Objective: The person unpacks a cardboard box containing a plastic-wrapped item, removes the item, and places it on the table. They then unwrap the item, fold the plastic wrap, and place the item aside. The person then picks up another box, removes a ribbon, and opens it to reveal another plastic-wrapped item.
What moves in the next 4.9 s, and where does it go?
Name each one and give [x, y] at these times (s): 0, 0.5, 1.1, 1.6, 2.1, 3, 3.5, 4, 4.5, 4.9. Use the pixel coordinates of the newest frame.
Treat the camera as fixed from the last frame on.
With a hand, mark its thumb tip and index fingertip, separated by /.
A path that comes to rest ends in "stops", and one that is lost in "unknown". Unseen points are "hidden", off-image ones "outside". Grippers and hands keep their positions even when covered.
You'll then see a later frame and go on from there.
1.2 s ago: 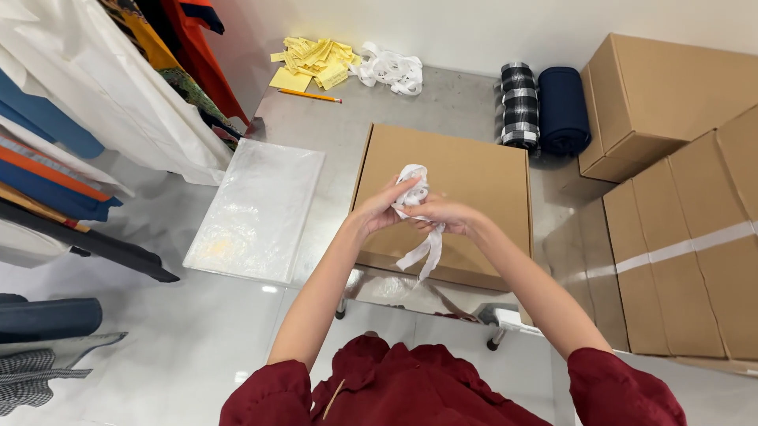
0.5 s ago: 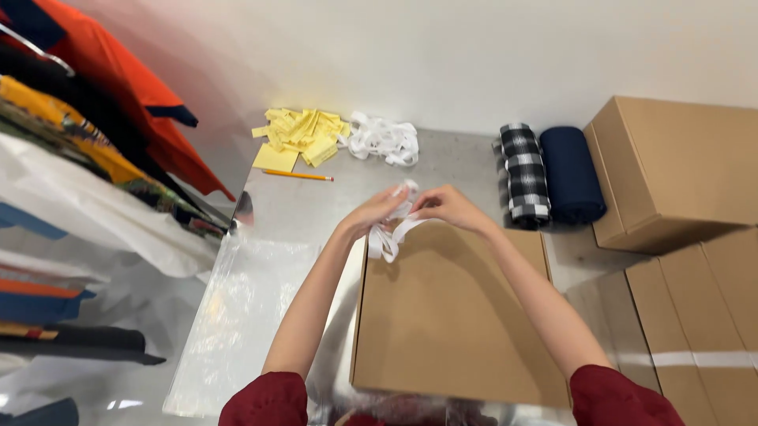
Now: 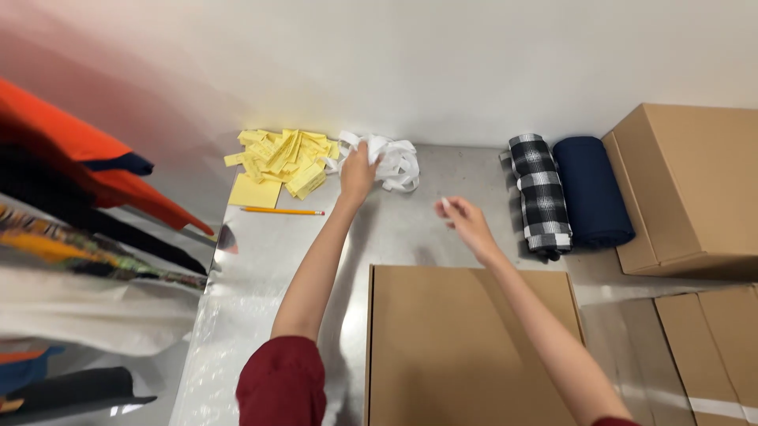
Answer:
flat cardboard box with hinged lid: [474, 353] [474, 353] [474, 353] [474, 353] [466, 368] [479, 386] outside [493, 328] [475, 272] [468, 268]
left hand: [382, 155]/[366, 148] [399, 152]/[378, 136] [374, 245]/[369, 243] [368, 358]/[363, 349] outside outside [365, 403]/[378, 408] [404, 283]/[377, 275] [380, 198]/[377, 206] [390, 195]/[377, 191]
right hand: [443, 202]/[437, 203] [454, 211]/[443, 214] [516, 283]/[512, 277] outside outside outside outside [594, 274]/[601, 265] [577, 214]/[575, 230] [558, 208]/[562, 208]

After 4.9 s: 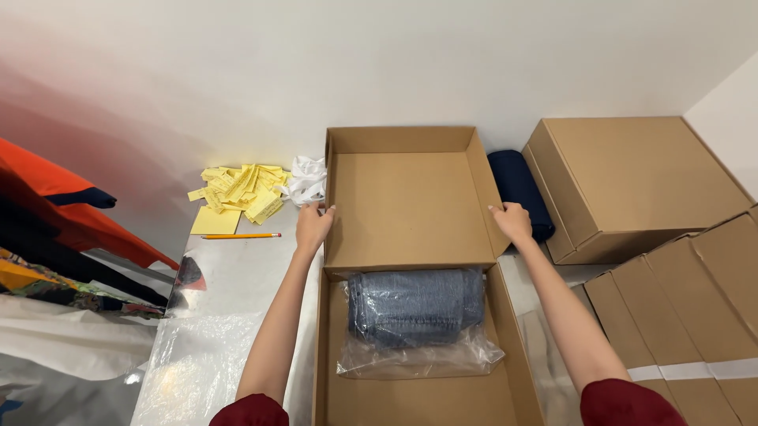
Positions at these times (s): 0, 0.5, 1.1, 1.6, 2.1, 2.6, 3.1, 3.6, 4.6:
flat cardboard box with hinged lid: [415, 270] [416, 292] stops
folded jeans in clear plastic bag: [416, 317] [416, 317] [416, 317] [416, 317] [416, 317] [422, 313] [488, 329] [637, 406] [626, 383]
left hand: [334, 207]/[324, 207] [329, 222]/[323, 218] [344, 313]/[342, 306] [346, 361]/[341, 377] [375, 348]/[329, 346] [353, 328]/[349, 339] [353, 308]/[383, 312] [511, 344]/[524, 358] [348, 314]/[360, 320]
right hand: [492, 207]/[499, 208] [506, 228]/[516, 226] [541, 317]/[535, 331] [501, 363]/[509, 383] [453, 372]/[490, 329] [424, 340]/[410, 326] [528, 304]/[509, 302] [688, 382]/[679, 373] [529, 321]/[536, 318]

